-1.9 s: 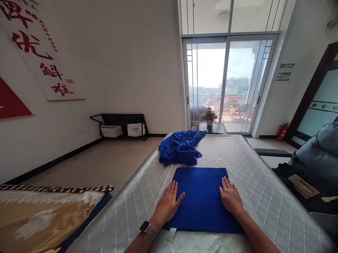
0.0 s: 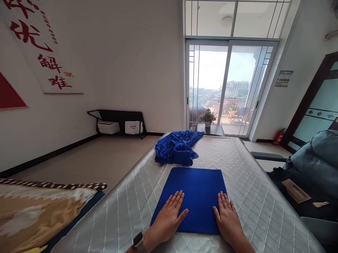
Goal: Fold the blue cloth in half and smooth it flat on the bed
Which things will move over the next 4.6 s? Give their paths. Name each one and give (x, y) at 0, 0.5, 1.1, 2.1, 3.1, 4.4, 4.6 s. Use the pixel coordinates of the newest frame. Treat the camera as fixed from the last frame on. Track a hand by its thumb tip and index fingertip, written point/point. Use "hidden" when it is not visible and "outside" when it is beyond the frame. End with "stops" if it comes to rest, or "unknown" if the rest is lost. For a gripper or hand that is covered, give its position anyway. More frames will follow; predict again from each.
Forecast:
left hand: (186, 213)/(186, 196) (167, 225)/(167, 202) (168, 225)/(167, 203) (210, 192)/(207, 180) (178, 181)/(172, 172) (199, 179)/(192, 172) (219, 183)/(216, 175)
right hand: (214, 208)/(219, 195) (212, 208)/(217, 194) (212, 186)/(216, 177) (216, 188)/(219, 179) (210, 177)/(213, 169) (215, 177)/(217, 170) (216, 178)/(217, 171)

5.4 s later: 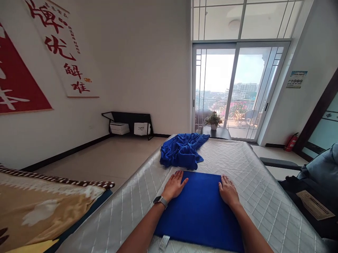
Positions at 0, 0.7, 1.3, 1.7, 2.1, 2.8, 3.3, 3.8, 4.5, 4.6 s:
left hand: (188, 180)/(184, 172) (184, 179)/(181, 172) (183, 180)/(180, 172) (184, 180)/(180, 172) (185, 180)/(182, 172) (185, 180)/(181, 172) (185, 179)/(178, 172) (220, 208)/(217, 193) (179, 193)/(174, 181) (179, 193)/(174, 181)
right hand: (220, 184)/(222, 176) (218, 183)/(220, 176) (217, 185)/(219, 177) (216, 195)/(221, 185) stops

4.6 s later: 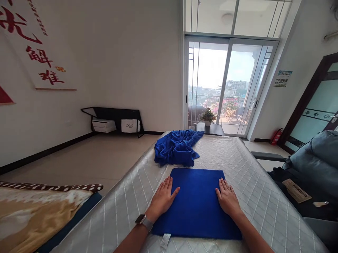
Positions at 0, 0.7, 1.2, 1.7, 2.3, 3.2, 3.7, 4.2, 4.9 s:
left hand: (179, 190)/(172, 178) (177, 189)/(171, 178) (179, 189)/(173, 178) (216, 181)/(213, 176) (189, 176)/(186, 169) (183, 176)/(179, 169) (183, 176)/(179, 168) (185, 176)/(180, 169) (220, 192)/(216, 182)
right hand: (217, 190)/(220, 180) (214, 178)/(217, 171) unknown

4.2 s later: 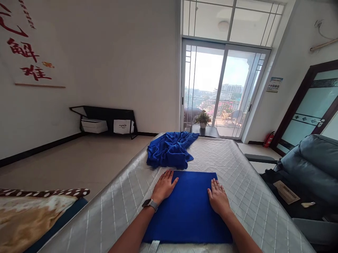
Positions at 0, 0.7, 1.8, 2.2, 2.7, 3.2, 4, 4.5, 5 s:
left hand: (177, 179)/(173, 172) (212, 195)/(209, 185) (172, 189)/(167, 179) (173, 190)/(167, 179) (181, 191)/(175, 180) (202, 208)/(199, 192) (169, 215)/(166, 197) (176, 215)/(172, 197) (214, 236)/(215, 211)
right hand: (209, 190)/(212, 181) (210, 191)/(213, 182) (208, 191)/(211, 181) (208, 203)/(212, 191) (210, 204)/(214, 192) (211, 205)/(214, 193) (211, 209)/(215, 196) (211, 225)/(216, 208) (213, 226)/(217, 209)

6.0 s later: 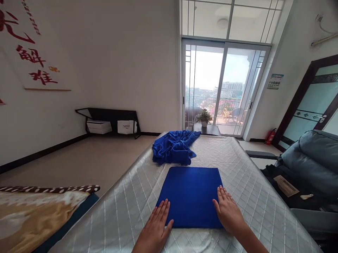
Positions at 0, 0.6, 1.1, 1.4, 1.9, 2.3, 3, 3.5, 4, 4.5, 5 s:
left hand: (171, 222)/(171, 203) (197, 208)/(191, 194) (212, 186)/(207, 177) (188, 179)/(182, 171) (180, 178)/(174, 170) unknown
right hand: (213, 200)/(218, 188) (212, 185)/(215, 177) (213, 186)/(215, 177) (212, 185)/(215, 176) (211, 185)/(214, 177) (209, 175)/(212, 169) unknown

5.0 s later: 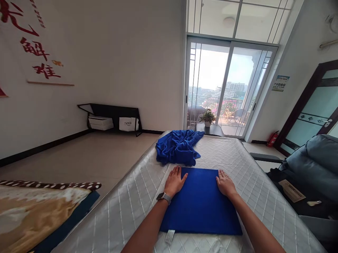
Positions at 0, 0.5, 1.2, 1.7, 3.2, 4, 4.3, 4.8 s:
left hand: (187, 175)/(181, 168) (187, 175)/(181, 168) (188, 175)/(182, 168) (207, 179)/(200, 171) (187, 181)/(180, 172) (191, 177)/(183, 170) (222, 180)/(218, 173) (199, 177)/(194, 170)
right hand: (217, 178)/(219, 171) (215, 176)/(218, 170) (218, 185)/(221, 177) (220, 185)/(223, 177) (215, 178)/(218, 171) (217, 177)/(219, 169) (219, 178)/(219, 170) (217, 176)/(219, 169)

